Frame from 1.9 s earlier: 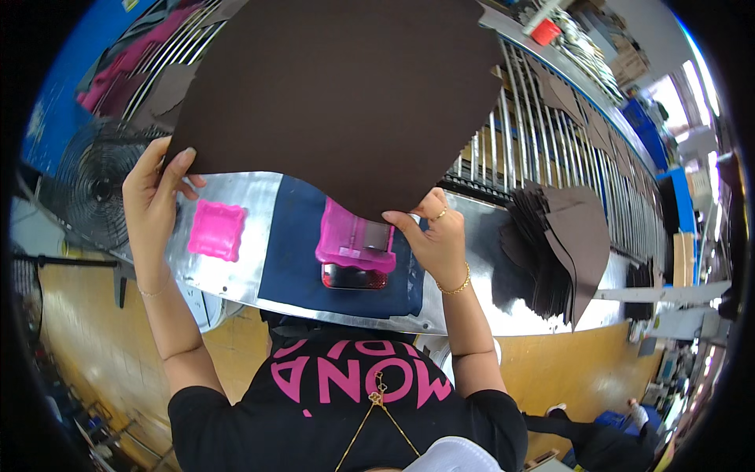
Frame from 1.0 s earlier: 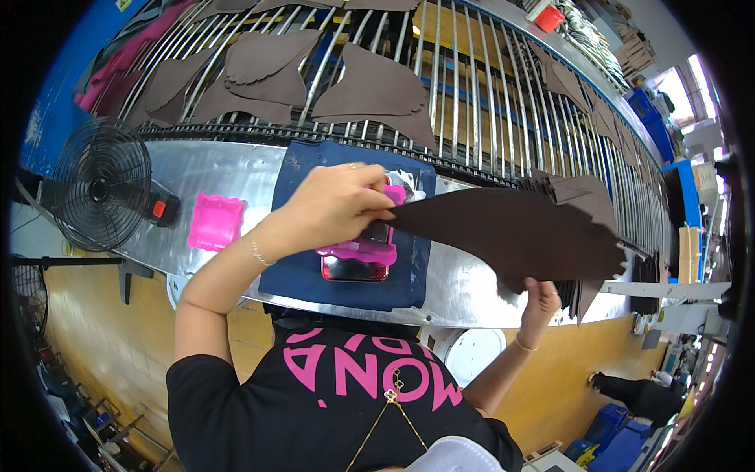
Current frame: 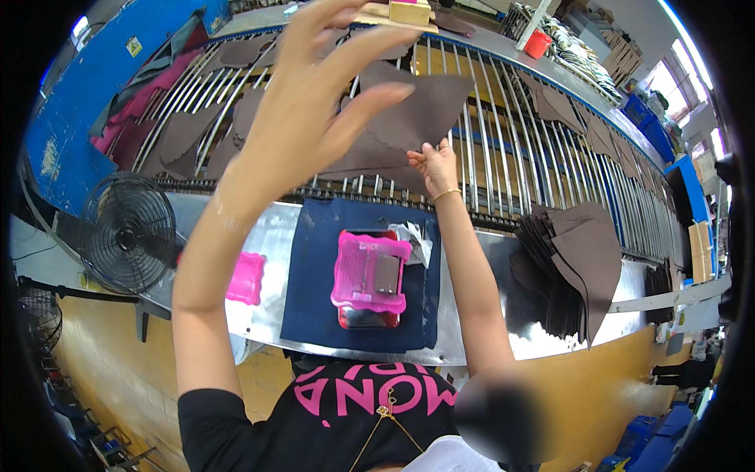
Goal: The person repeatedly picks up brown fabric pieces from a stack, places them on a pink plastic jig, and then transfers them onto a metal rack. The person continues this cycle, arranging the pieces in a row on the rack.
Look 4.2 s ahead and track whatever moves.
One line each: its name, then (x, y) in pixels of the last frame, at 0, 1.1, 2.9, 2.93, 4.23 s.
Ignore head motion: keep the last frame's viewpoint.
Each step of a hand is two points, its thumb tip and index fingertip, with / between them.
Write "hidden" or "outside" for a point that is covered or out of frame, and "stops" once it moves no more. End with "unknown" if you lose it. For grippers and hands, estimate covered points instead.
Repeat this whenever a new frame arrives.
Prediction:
brown fabric piece: (415, 109) (369, 122) (369, 122) (369, 122) hidden
brown fabric piece: (589, 254) (596, 260) (399, 296) (405, 293) (385, 124)
left hand: (387, 78)/(409, 44) (276, 206)/(273, 182) (306, 255)/(306, 249) (315, 256)/(315, 249) (345, 128)/(347, 114)
right hand: (424, 143)/(426, 133) (592, 311)/(599, 321) (455, 297)/(449, 287) (460, 299)/(454, 292) (596, 305)/(607, 311)

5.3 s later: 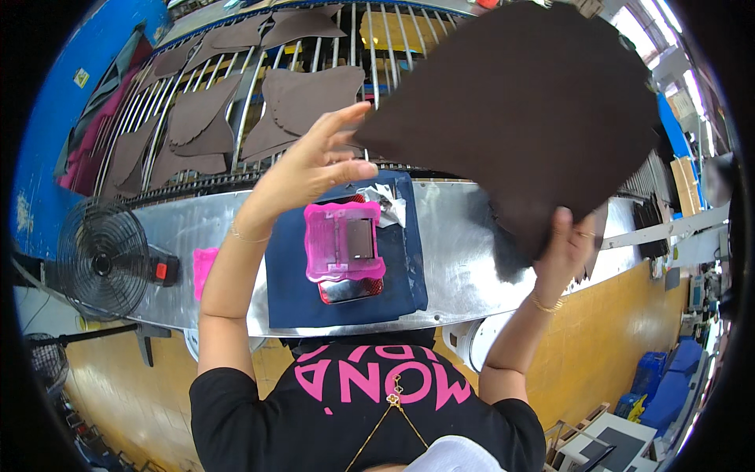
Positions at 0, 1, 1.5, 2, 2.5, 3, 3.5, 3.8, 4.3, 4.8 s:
brown fabric piece: (531, 118) (394, 271) (522, 215) (416, 87) (416, 119) stops
brown fabric piece: hidden (570, 176) (570, 176) (570, 176) (570, 176) (573, 193) (578, 128) (313, 111) (283, 141) (421, 219)
left hand: (359, 152)/(356, 120) (277, 237)/(279, 229) (390, 217)/(391, 205) (233, 205)/(217, 174) (228, 215)/(212, 187) (253, 200)/(242, 172) (286, 196)/(276, 161) (261, 185)/(263, 164) (174, 221)/(176, 211) (308, 223)/(308, 215)
right hand: (563, 206)/(572, 191) (448, 260)/(436, 249) (560, 244)/(558, 235) (476, 106)/(474, 99) (468, 110)/(476, 101) (587, 249)/(599, 262) (633, 208)/(631, 197) (488, 175)/(489, 158) (361, 233)/(365, 222) (458, 262)/(463, 253)

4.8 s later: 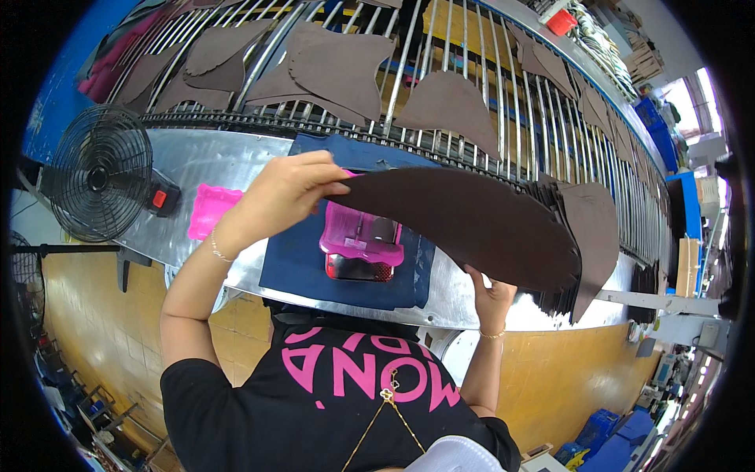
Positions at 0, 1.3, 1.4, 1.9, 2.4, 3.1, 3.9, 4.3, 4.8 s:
brown fabric piece: (472, 222) (434, 82) (435, 83) (420, 89) stops
brown fabric piece: (596, 236) (596, 236) (596, 236) (596, 236) (596, 236) (597, 233) (562, 122) (328, 119) (431, 252)
right hand: (468, 269)/(476, 262) (440, 113)/(451, 105) (439, 113)/(448, 105) (451, 110)/(450, 120) (600, 252)/(607, 259) (583, 284)/(596, 300) (560, 212)/(578, 196) (396, 206)/(398, 184) (462, 257)/(457, 239)

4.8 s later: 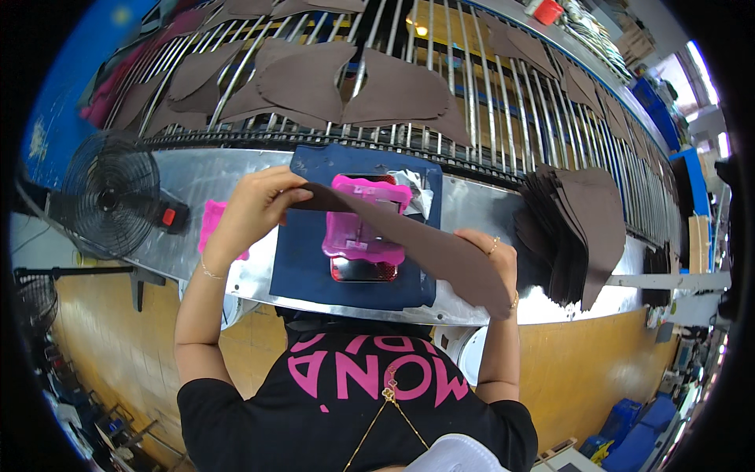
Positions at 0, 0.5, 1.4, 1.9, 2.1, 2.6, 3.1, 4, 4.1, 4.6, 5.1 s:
brown fabric piece: (425, 244) (641, 244) (406, 13) (388, 35) (382, 53) (382, 53) (382, 53) (382, 53) (382, 53) (382, 53) hidden
brown fabric piece: (596, 218) (596, 218) (595, 219) (597, 220) (593, 215) (586, 142) (373, 82) (551, 219) (564, 220) (468, 81) (405, 81)
left hand: (295, 197)/(302, 190) (476, 216)/(493, 158) (400, 78)/(395, 62) (403, 92)/(404, 89) (399, 94)/(414, 108) (441, 116)/(440, 94) (196, 136)/(199, 121) (416, 231)/(421, 218) (460, 237)/(471, 210) (419, 66)/(417, 56) (370, 87)/(367, 79)
right hand: (465, 252)/(458, 234) (584, 282)/(584, 274) (597, 273)/(609, 282) (598, 271)/(613, 281) (601, 278)/(614, 279) (606, 239)/(619, 231) (403, 209)/(409, 193) (566, 289)/(569, 283) (593, 293)/(595, 285) (603, 270)/(613, 272) (594, 271)/(610, 279)

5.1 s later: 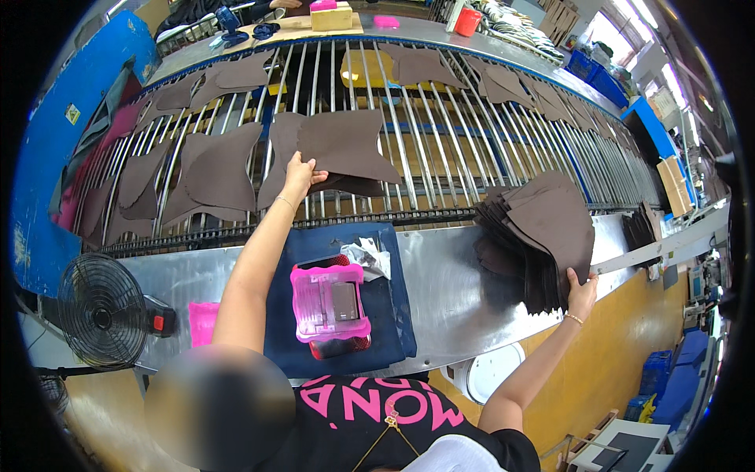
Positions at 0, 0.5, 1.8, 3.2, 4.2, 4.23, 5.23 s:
brown fabric piece: (344, 144) (327, 149) stops
brown fabric piece: (557, 221) (589, 190) (443, 276) (425, 171) (422, 173) (422, 177) (398, 170)
brown fabric piece: hidden (551, 249) (551, 249) (560, 221) (592, 238) (589, 239) (562, 225)
left hand: (313, 159)/(308, 150) (326, 172)/(323, 159) (312, 296)/(311, 287) (394, 158)/(385, 149) (390, 170)/(382, 182) (390, 171)/(383, 182) (374, 158)/(371, 163)
right hand: (571, 270)/(591, 272) (609, 272)/(617, 260) (461, 310)/(463, 307) (563, 277)/(583, 280) (603, 310)/(605, 308) (602, 310)/(603, 308) (581, 305)/(581, 303)

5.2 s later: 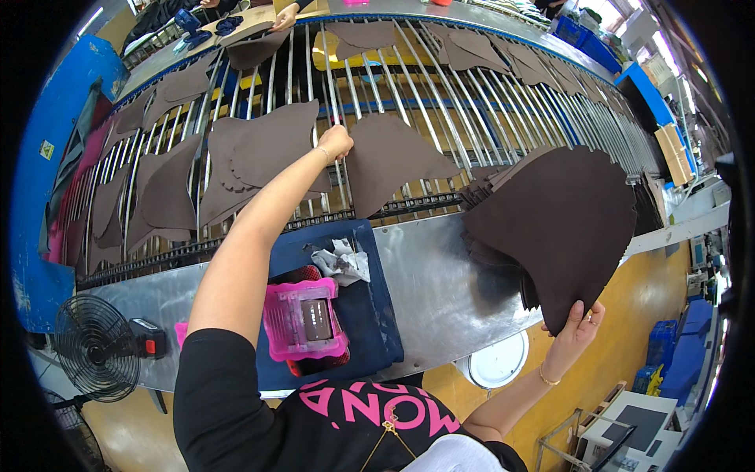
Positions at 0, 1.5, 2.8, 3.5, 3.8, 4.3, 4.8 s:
brown fabric piece: (560, 224) (551, 164) (304, 295) (495, 202) (393, 87) (361, 133) (357, 140)
left hand: (349, 145)/(346, 151) (365, 161)/(373, 140) (212, 316)/(213, 314) (286, 272)/(284, 251) (198, 284)/(197, 272) (183, 305)/(187, 299) (193, 304)/(198, 299)
right hand: (583, 302)/(583, 299) (587, 275)/(591, 258) (394, 305)/(388, 304) (507, 267)/(511, 261) (392, 172)/(394, 156) (352, 165)/(353, 152) (341, 171)/(338, 164)

